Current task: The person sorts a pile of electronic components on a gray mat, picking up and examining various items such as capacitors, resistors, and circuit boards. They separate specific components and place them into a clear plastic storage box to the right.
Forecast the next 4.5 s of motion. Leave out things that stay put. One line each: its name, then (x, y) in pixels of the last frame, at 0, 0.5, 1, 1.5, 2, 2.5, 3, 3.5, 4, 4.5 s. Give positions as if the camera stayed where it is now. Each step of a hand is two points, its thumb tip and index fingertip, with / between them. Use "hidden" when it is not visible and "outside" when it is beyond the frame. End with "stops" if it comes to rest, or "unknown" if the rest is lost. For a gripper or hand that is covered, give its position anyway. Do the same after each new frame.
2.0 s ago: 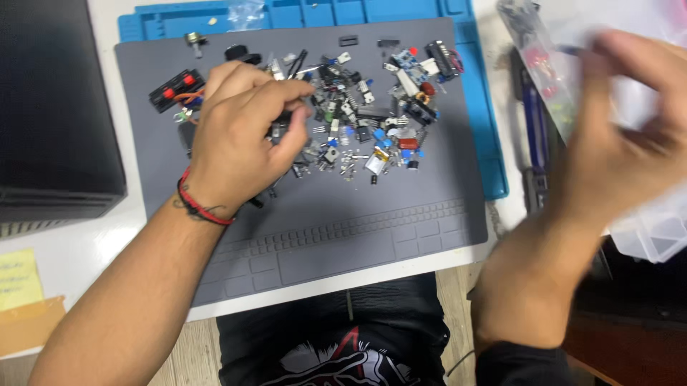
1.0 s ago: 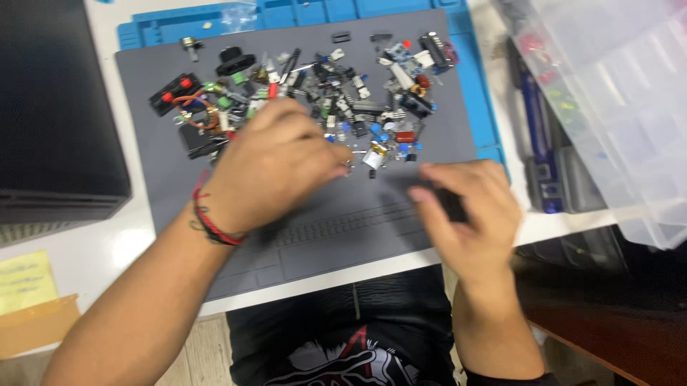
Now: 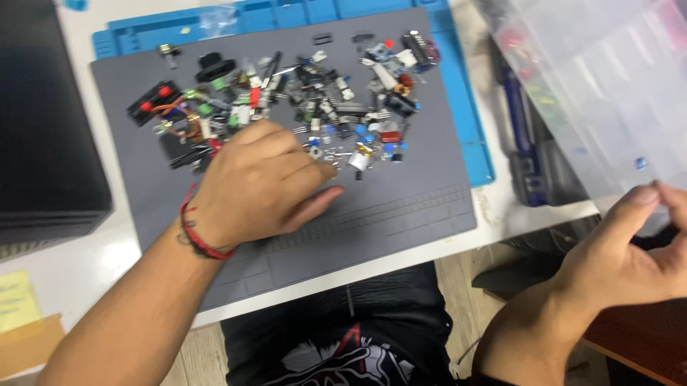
blue LED with long leads: hidden hidden hidden hidden hidden (306, 88) (300, 97) (285, 115) (303, 99) (300, 129)
left hand: (341, 185)/(319, 177) (323, 163)/(319, 145) (185, 96)/(201, 48) (223, 109)/(247, 82) (246, 119)/(270, 103) (251, 117)/(274, 106) (295, 121)/(276, 93) (277, 108)/(274, 113) (221, 72)/(220, 72) (145, 43)/(122, 29)
right hand: (651, 189)/(650, 186) (643, 188)/(686, 179) (355, 75)/(356, 57) (368, 62)/(340, 67) (316, 88)/(305, 70) (313, 85)/(316, 85) (312, 97)/(316, 93) (292, 110)/(304, 111) (313, 96)/(325, 99) (302, 129)/(316, 124)

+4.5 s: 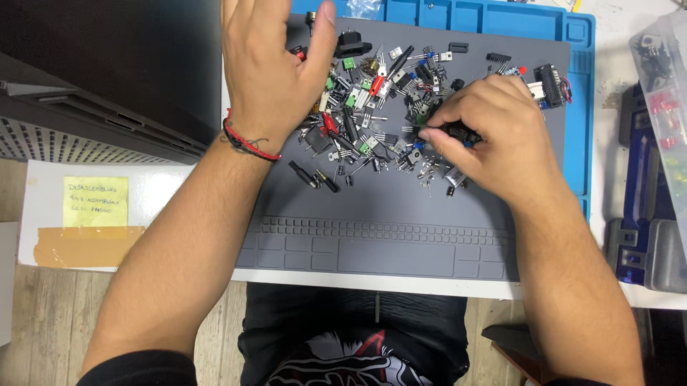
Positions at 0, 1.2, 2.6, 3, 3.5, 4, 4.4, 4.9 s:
blue LED with long leads: (423, 129) hidden (391, 174) stops
left hand: (323, 8)/outside (367, 60)/(371, 40) (387, 129)/(388, 132) (380, 123)/(388, 123) (383, 119)/(391, 120) (395, 158)/(397, 130) (378, 140)/(384, 134) (380, 116)/(381, 114)
right hand: (420, 130)/(435, 128) (489, 96)/(463, 80) (424, 147)/(428, 149) (404, 171)/(400, 151) (430, 121)/(430, 114) (422, 127)/(425, 113) (447, 103)/(450, 91) (418, 130)/(427, 121)

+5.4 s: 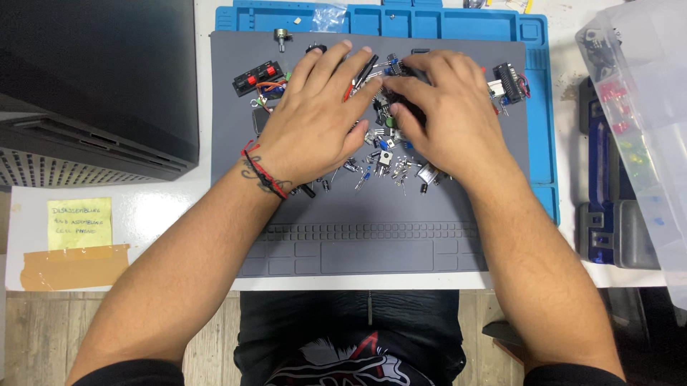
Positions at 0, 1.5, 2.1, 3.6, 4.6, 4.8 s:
blue LED with long leads: hidden (402, 73) (392, 120) (400, 137) (396, 164) (373, 180)
left hand: (364, 123)/(378, 82) (389, 81)/(387, 71) (379, 126)/(383, 123) (388, 129)/(388, 135) (374, 132)/(354, 108) (358, 103)/(337, 95)
right hand: (396, 106)/(387, 81) (413, 95)/(415, 76) (393, 117)/(400, 114) (402, 134)/(410, 129) (390, 158)/(407, 166) (373, 174)/(387, 187)

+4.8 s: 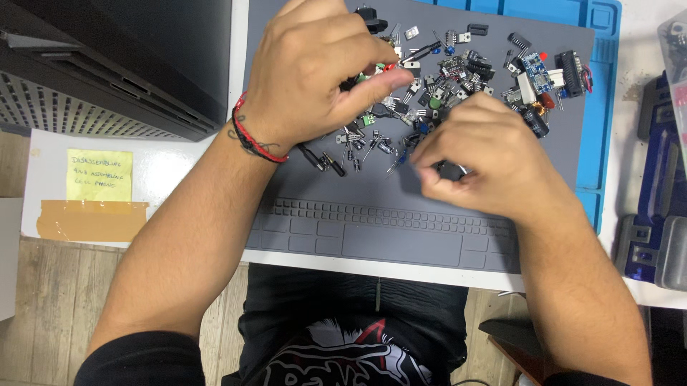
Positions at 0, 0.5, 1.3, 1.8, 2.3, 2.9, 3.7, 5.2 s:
blue LED with bent leads: hidden (452, 50) (453, 47) (474, 44) (438, 78) (439, 42) (443, 74) (451, 89)
left hand: (413, 76)/(389, 65) (413, 70)/(387, 64) (413, 84)/(399, 78) (414, 86)/(409, 71) (418, 83)/(404, 79) (403, 59)/(398, 70) (413, 87)/(415, 74) (433, 88)/(436, 86)
right hand: (413, 158)/(427, 173) (422, 134)/(420, 130) (447, 54)/(460, 44) (471, 55)/(479, 45) (434, 85)/(440, 74) (474, 48)/(483, 18) (438, 76)/(453, 62) (442, 86)/(453, 89)

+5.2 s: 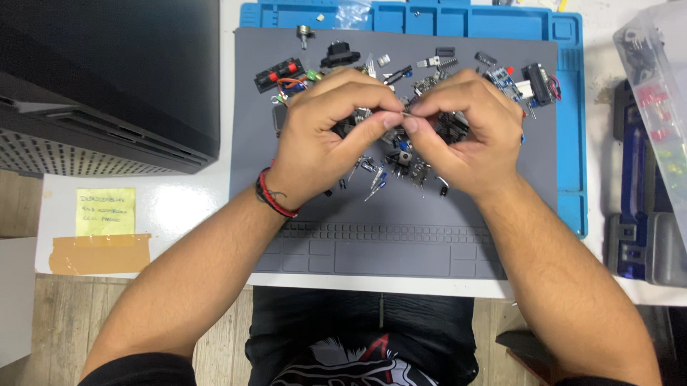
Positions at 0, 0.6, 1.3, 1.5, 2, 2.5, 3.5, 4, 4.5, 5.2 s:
blue LED with bent leads: (408, 114) (415, 116) (411, 116) (414, 116) (416, 116) (415, 120) (409, 120) (409, 118) (378, 189) (391, 191)
left hand: (397, 112)/(399, 111) (405, 120)/(409, 117) (401, 117)/(405, 115) (401, 118)/(406, 116) (393, 114)/(401, 122) (391, 113)/(403, 122) (389, 114)/(388, 123) (394, 110)/(392, 119) (363, 96)/(363, 93) (357, 84)/(369, 73)
right hand: (408, 109)/(418, 112) (413, 115)/(425, 118) (409, 113)/(426, 114) (411, 111)/(429, 116) (412, 112)/(428, 114) (408, 114)/(429, 119) (409, 114)/(416, 121) (407, 115)/(418, 116) (376, 190)/(377, 190) (425, 97)/(421, 83)

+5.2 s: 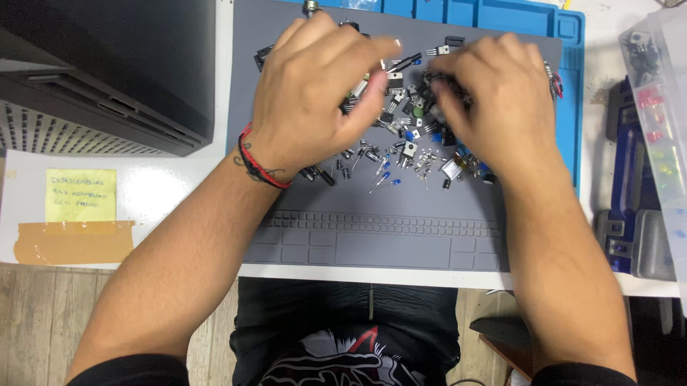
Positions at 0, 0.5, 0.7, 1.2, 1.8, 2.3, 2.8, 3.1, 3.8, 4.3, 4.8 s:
blue LED with thin leads: (416, 62) (415, 61) (413, 67) (443, 58) (427, 93) (422, 99) (419, 141) (390, 176) (390, 173) hidden hidden
left hand: (376, 66)/(391, 53) (371, 77)/(395, 22) (371, 75)/(394, 29) (388, 94)/(407, 62) (411, 86)/(400, 93) (416, 91)/(403, 97) (388, 68)/(386, 58) (357, 35)/(354, 24) (272, 10)/(260, 29) (309, 56)/(322, 46) (326, 98)/(314, 62)
right hand: (435, 85)/(431, 70) (418, 64)/(414, 52) (414, 64)/(418, 67) (450, 69)/(456, 61) (420, 94)/(428, 87) (423, 92)/(433, 97) (416, 145)/(422, 143) (393, 190)/(391, 176) (463, 66)/(463, 63) (373, 148)/(355, 121) (351, 152)/(343, 107)

